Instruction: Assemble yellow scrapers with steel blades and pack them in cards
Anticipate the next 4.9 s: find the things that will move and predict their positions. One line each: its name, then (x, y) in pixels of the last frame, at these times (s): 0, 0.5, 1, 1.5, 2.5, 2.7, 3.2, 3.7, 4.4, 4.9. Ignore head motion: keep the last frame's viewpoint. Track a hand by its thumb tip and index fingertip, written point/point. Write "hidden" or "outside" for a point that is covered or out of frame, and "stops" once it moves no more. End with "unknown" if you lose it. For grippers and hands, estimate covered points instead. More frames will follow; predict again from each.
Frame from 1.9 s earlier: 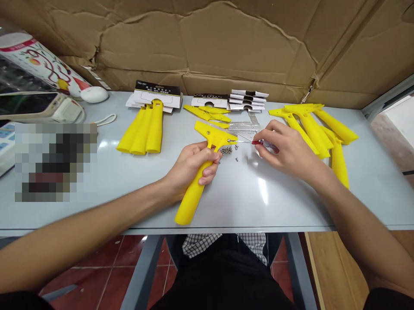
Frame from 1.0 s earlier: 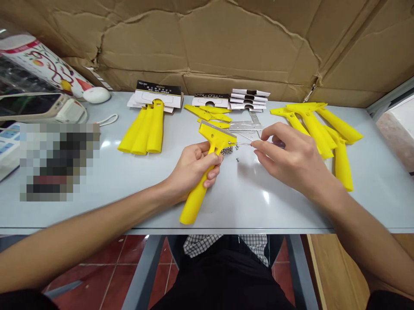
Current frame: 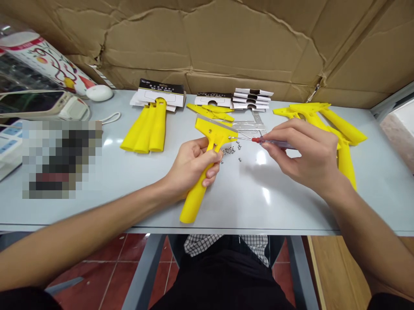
small screwdriver with red and clear handle: (264, 141) (258, 144) (258, 146) (262, 151) (262, 146) (262, 145) (262, 144) (262, 145) (262, 144) (261, 140)
right hand: (268, 143)/(262, 145) (263, 145)/(264, 145) (264, 151)/(248, 145) (267, 152)/(253, 149) (266, 149)/(259, 146) (266, 147)/(261, 147) (266, 146)/(267, 147) (266, 145)/(271, 144) (267, 146)/(266, 145) (265, 147)/(262, 135)

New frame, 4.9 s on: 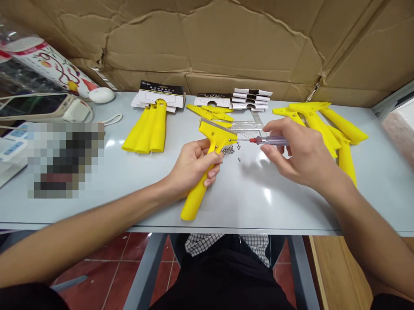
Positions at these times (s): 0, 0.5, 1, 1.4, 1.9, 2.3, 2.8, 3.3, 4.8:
left hand: (228, 158)/(218, 156) (227, 159)/(219, 153) (226, 160)/(218, 156) (228, 162)/(213, 162) (231, 161)/(210, 163) (229, 162)/(213, 163) stops
right hand: (264, 146)/(262, 135) (266, 145)/(263, 139) (261, 146)/(262, 145) (263, 148)/(255, 150) (259, 148)/(254, 150) (264, 144)/(259, 144) (259, 156)/(260, 146) (266, 149)/(264, 147) (258, 151)/(259, 153)

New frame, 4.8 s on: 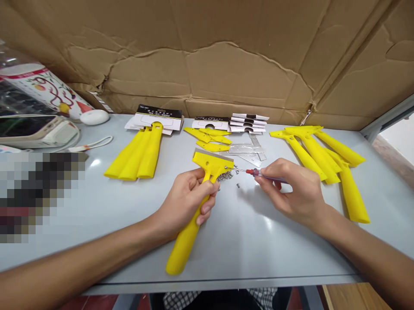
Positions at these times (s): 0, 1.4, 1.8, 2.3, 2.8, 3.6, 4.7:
right hand: (259, 178)/(261, 181) (258, 173)/(262, 173) (259, 174)/(266, 171) (258, 175)/(264, 174) (266, 178)/(259, 176) (262, 177)/(264, 168) (262, 177)/(265, 170)

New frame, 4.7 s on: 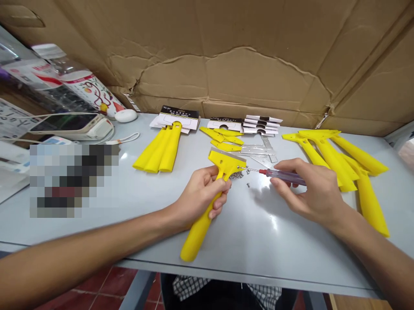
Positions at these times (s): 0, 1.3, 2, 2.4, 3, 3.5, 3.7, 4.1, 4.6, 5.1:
right hand: (273, 178)/(276, 171) (275, 177)/(275, 178) (286, 171)/(280, 178) (281, 169)/(290, 184) (282, 182)/(273, 179) (278, 177)/(278, 170) (279, 182)/(273, 184) (280, 181)/(271, 186) (279, 181)/(268, 175) (277, 181)/(272, 178)

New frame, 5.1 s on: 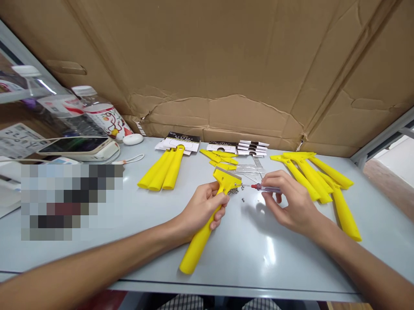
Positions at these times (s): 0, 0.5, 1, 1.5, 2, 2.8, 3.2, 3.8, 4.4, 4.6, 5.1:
right hand: (266, 193)/(261, 190) (265, 192)/(265, 190) (264, 190)/(267, 189) (263, 194)/(261, 196) (267, 194)/(271, 193) (266, 193)/(267, 187) (265, 193)/(266, 190) (264, 191)/(268, 189) (264, 194)/(266, 190) (265, 186)/(270, 194) (265, 192)/(268, 189)

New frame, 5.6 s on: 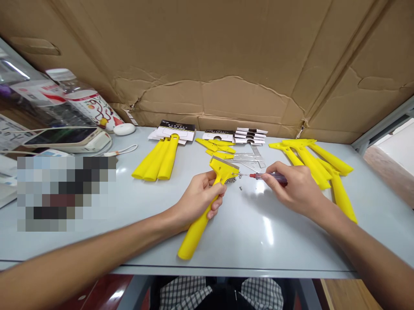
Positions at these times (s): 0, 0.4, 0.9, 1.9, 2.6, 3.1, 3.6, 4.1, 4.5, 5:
yellow scraper with steel blade: (205, 207) (205, 208) (205, 208) (207, 207) (204, 200) (214, 192) (209, 190) (204, 199) (200, 192) (202, 189)
small screwdriver with red and clear handle: (260, 177) (260, 179) (260, 180) (260, 181) (269, 173) (269, 173) (268, 173) (268, 174) (265, 171) (285, 183)
left hand: (232, 188)/(220, 188) (232, 188)/(220, 188) (233, 190)/(219, 188) (233, 186)/(222, 189) (218, 169)/(221, 182) (226, 171)/(218, 158) (228, 167)/(221, 168) (220, 169)/(216, 177) (215, 164)/(209, 169) (214, 169)/(212, 167)
right hand: (260, 176)/(266, 178) (259, 180)/(266, 185) (261, 175)/(272, 193) (259, 185)/(252, 183) (270, 175)/(268, 174) (269, 175)/(269, 175) (269, 176)/(269, 175) (269, 176)/(269, 174) (266, 177)/(264, 170) (241, 179)/(235, 182)

